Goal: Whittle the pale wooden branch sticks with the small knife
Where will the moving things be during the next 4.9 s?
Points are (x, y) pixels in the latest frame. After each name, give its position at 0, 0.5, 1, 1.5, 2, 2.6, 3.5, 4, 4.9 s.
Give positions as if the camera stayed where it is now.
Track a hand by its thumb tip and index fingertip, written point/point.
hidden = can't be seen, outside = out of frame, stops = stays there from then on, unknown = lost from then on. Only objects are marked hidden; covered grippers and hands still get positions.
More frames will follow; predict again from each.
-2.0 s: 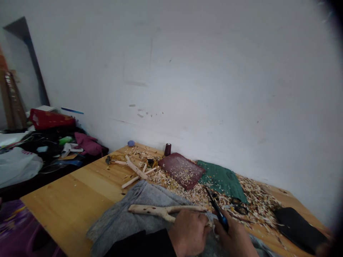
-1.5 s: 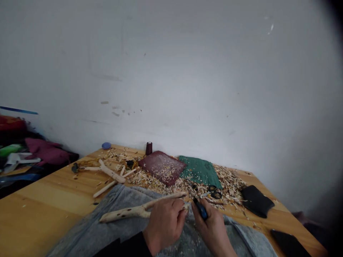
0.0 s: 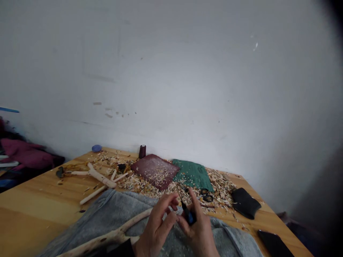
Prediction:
small knife with blue and black handle: (187, 213) (178, 218) (171, 206) (195, 200) (189, 204) (183, 208) (176, 213) (177, 212) (179, 213)
left hand: (174, 211)/(178, 196) (181, 214)/(183, 210) (176, 204)/(177, 193) (167, 228)/(167, 228) (169, 213)/(168, 220) (168, 209)/(168, 215) (175, 216)/(172, 215) (174, 214)/(168, 221) (177, 215)/(170, 216)
right hand: (178, 214)/(188, 189) (173, 222)/(181, 192) (178, 216)/(176, 195) (195, 205)/(190, 197) unknown

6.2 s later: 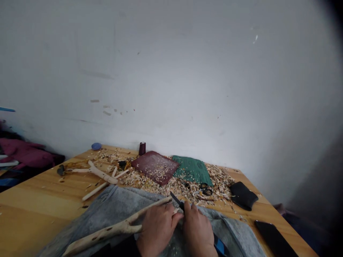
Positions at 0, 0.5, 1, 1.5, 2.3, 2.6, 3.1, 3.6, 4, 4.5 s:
left hand: (178, 212)/(173, 218) (172, 220)/(170, 226) unknown
right hand: (193, 214)/(186, 210) (191, 210)/(186, 208) (185, 212)/(181, 213) (184, 216)/(179, 215) (184, 216)/(180, 216) (184, 216)/(180, 216) (186, 215)/(181, 214) (190, 214)/(184, 213) (187, 214)/(183, 213) (186, 215)/(181, 215)

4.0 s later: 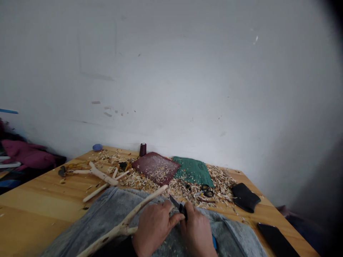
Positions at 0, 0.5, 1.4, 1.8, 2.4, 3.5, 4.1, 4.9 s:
left hand: (180, 214)/(170, 212) (180, 215)/(173, 211) (181, 214)/(174, 213) (180, 213)/(173, 218) (182, 216)/(170, 215) (178, 217)/(173, 219) (177, 214)/(173, 220) (168, 211)/(172, 213)

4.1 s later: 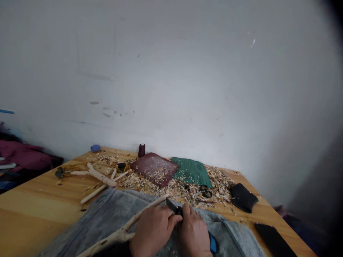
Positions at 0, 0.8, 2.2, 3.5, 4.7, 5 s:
left hand: (176, 215)/(172, 221) (167, 212)/(170, 214) (177, 214)/(172, 218) (177, 216)/(174, 217) (178, 215)/(171, 213) (176, 216)/(173, 213)

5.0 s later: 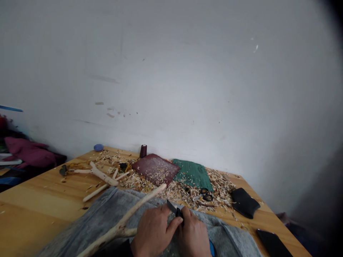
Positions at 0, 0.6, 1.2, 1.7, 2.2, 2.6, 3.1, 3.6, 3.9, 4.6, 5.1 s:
left hand: (176, 217)/(173, 215) (176, 218)/(172, 216) (177, 217)/(172, 224) (177, 218)/(170, 216) (178, 218)/(172, 221) (177, 218)/(171, 224) (178, 219)/(170, 218) (178, 219)/(172, 223) (177, 220)/(172, 224) (179, 222)/(171, 220) (176, 221)/(171, 221)

